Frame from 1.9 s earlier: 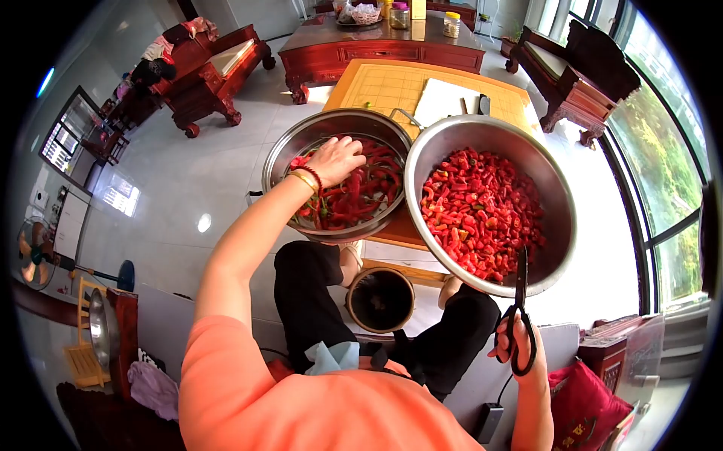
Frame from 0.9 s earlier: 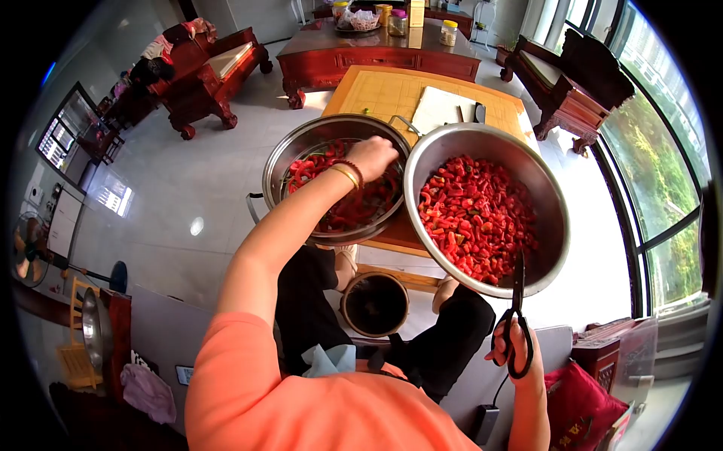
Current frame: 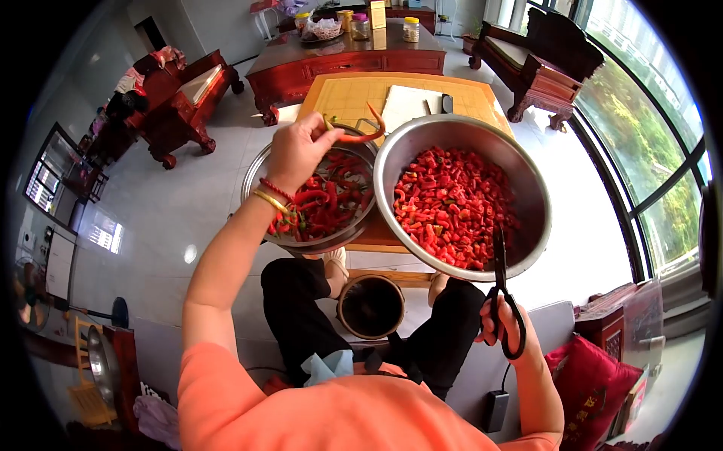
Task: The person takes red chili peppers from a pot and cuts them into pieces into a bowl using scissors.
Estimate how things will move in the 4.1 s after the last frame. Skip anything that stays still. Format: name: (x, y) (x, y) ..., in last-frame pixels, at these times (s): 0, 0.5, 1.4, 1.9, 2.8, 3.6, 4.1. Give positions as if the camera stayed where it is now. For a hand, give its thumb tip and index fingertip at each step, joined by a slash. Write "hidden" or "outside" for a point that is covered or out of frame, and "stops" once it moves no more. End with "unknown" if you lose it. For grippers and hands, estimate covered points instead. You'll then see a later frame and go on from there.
black-handled scissors: (500, 284) (517, 251) (514, 249) (519, 252) (519, 256) (516, 263) (524, 265)
curved orange-red chili pepper: (366, 136) (458, 218) (470, 227) (467, 228) (464, 213) (465, 228) (471, 224)
left hand: (336, 132)/(325, 135) (440, 209)/(422, 202) (457, 224)/(439, 215) (451, 209)/(434, 205) (447, 191)/(438, 201) (446, 205)/(446, 212) (450, 211)/(448, 215)
right hand: (495, 305)/(486, 312) (511, 281)/(539, 261) (508, 274)/(535, 261) (508, 280)/(540, 262) (508, 285)/(531, 270) (509, 282)/(527, 279) (510, 290)/(528, 285)

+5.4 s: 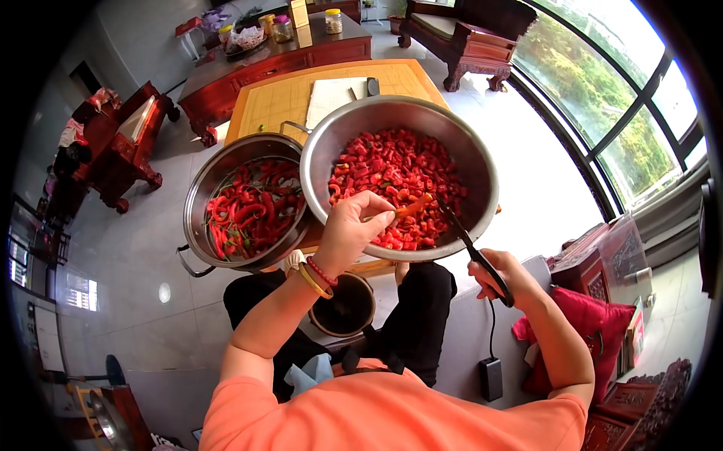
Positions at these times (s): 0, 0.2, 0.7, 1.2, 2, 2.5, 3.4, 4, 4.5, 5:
black-handled scissors: (471, 249) (465, 264) (462, 259) (451, 266) (442, 271) (443, 259) (462, 252) (452, 256) (428, 282) (430, 269)
red chili pepper: hidden hidden hidden hidden hidden hidden (248, 212) (283, 183) (390, 219) (403, 215)
left hand: (391, 214)/(393, 213) (394, 215)/(394, 214) (402, 219)/(399, 219) (410, 222)/(408, 219) (409, 220)/(407, 218) (392, 254)/(393, 247) (230, 228)/(226, 225) (258, 207)/(256, 210) (367, 212)/(365, 212) (372, 223)/(370, 223)
right hand: (467, 264)/(475, 278) (457, 286)/(469, 285) (461, 272)/(463, 292) (450, 279)/(452, 300) (447, 284)/(436, 306) (442, 275)/(441, 296) (471, 262)/(455, 285) (458, 277)/(438, 281) (440, 301)/(416, 314) (430, 286)/(413, 297)

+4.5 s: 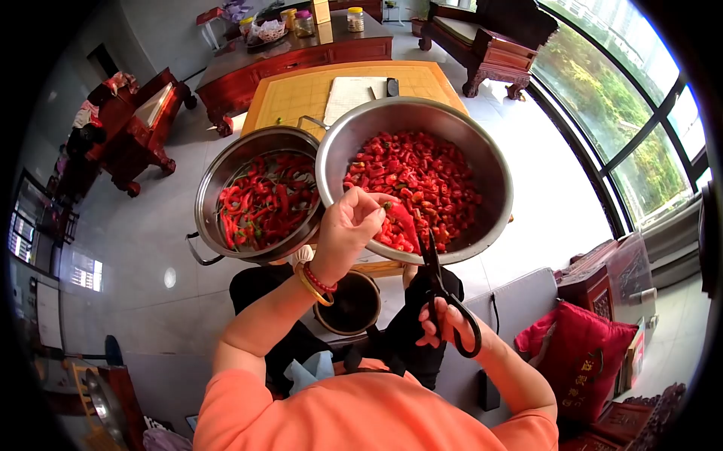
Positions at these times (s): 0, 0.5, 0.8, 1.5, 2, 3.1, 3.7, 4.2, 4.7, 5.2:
black-handled scissors: (437, 286) (440, 273) (447, 273) (446, 271) (452, 271) (442, 278) (441, 272) (430, 282) (430, 282) (436, 278)
red chili pepper: (404, 221) (417, 217) (426, 221) (417, 211) (413, 228) (411, 210) (417, 228) (410, 228) hidden hidden
left hand: (381, 212)/(380, 212) (386, 223)/(384, 224) (393, 240)/(393, 220) (386, 222)/(389, 215) (390, 220)/(393, 220) (390, 212)/(391, 210) (405, 226)/(405, 226) (401, 225)/(400, 221) (406, 231)/(407, 225) (399, 227)/(399, 222)
right hand: (447, 306)/(423, 318) (439, 291)/(421, 301) (437, 286)/(432, 291) (441, 298)/(433, 299) (449, 283)/(438, 297) (442, 299)/(430, 307) (439, 290)/(432, 307) (431, 302)/(420, 314) (439, 292)/(424, 317) (442, 288)/(429, 317)

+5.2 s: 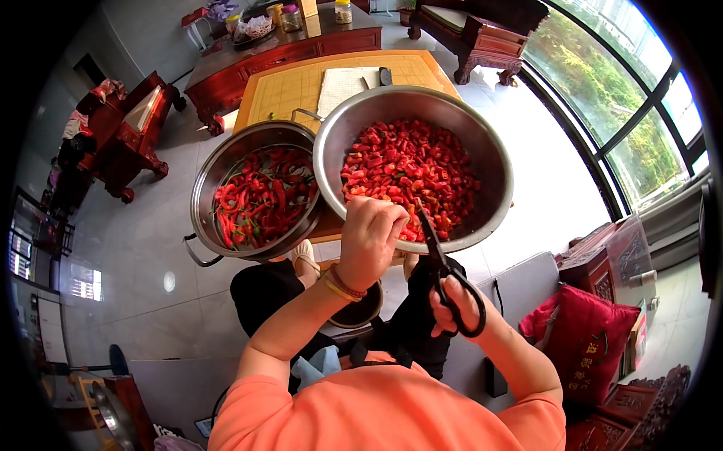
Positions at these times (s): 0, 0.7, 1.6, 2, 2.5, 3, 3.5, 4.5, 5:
black-handled scissors: (442, 266) (448, 251) (455, 257) (485, 223) (480, 223) (485, 215) (475, 219) (490, 229) (485, 238)
thick red chili pepper: (280, 194) (280, 194) (272, 157) (393, 162) (420, 185) (416, 185) (417, 193) (442, 187) (438, 199)
left hand: (402, 216)/(402, 212) (289, 238)/(291, 234) (245, 169)/(244, 169) (354, 167)/(355, 162) (390, 186)/(390, 179) (385, 185)/(382, 182) (387, 193)/(382, 191) (425, 210)/(418, 222) (424, 217)/(412, 225)
right hand: (449, 276)/(436, 306) (461, 262)/(442, 285) (461, 270)/(443, 287) (480, 259)/(504, 226) (481, 251)/(505, 231) (495, 240)/(515, 209) (489, 240)/(506, 212) (478, 260)/(488, 244) (478, 249)/(486, 267)

